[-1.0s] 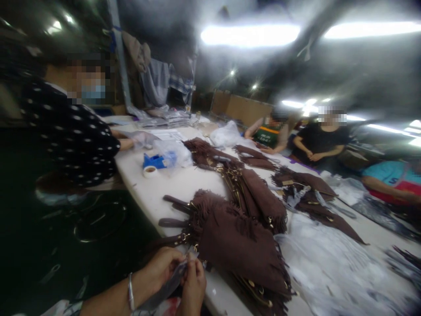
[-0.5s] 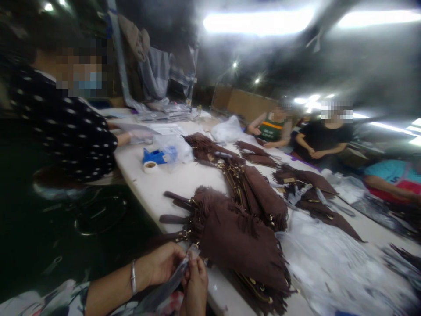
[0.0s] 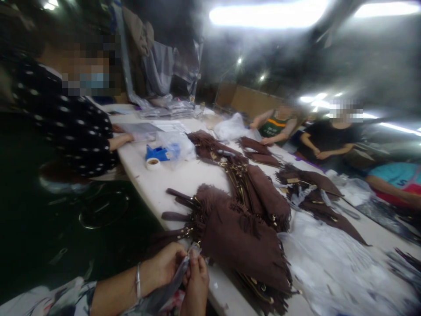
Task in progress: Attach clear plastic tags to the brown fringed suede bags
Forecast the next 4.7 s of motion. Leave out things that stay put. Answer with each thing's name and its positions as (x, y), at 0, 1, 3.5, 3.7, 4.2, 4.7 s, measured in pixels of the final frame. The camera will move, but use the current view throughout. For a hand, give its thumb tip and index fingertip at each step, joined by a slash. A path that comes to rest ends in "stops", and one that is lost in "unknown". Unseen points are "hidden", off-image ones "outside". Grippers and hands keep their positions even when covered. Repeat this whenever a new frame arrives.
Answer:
brown fringed suede bag: (239, 237) (239, 237) (239, 237) (237, 228) (232, 225) (231, 231)
gray strap with metal clasp: (170, 286) (158, 288) hidden hidden hidden hidden
left hand: (189, 255)/(188, 257) (193, 254)/(194, 266) (215, 245)/(215, 248) (203, 212)/(209, 206) (201, 196)/(206, 195) (188, 215)/(196, 211)
right hand: (194, 253)/(189, 254) (192, 253)/(188, 250) outside (266, 259)/(262, 249) (257, 253)/(251, 240) (258, 281)/(253, 265)

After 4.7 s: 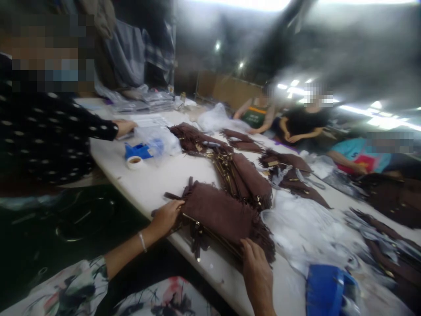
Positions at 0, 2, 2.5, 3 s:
small clear plastic tag: hidden (219, 287) (199, 265) (192, 251)
left hand: (177, 208)/(185, 203) (219, 315)/(225, 293) (199, 264)/(193, 269) (187, 256)/(183, 257)

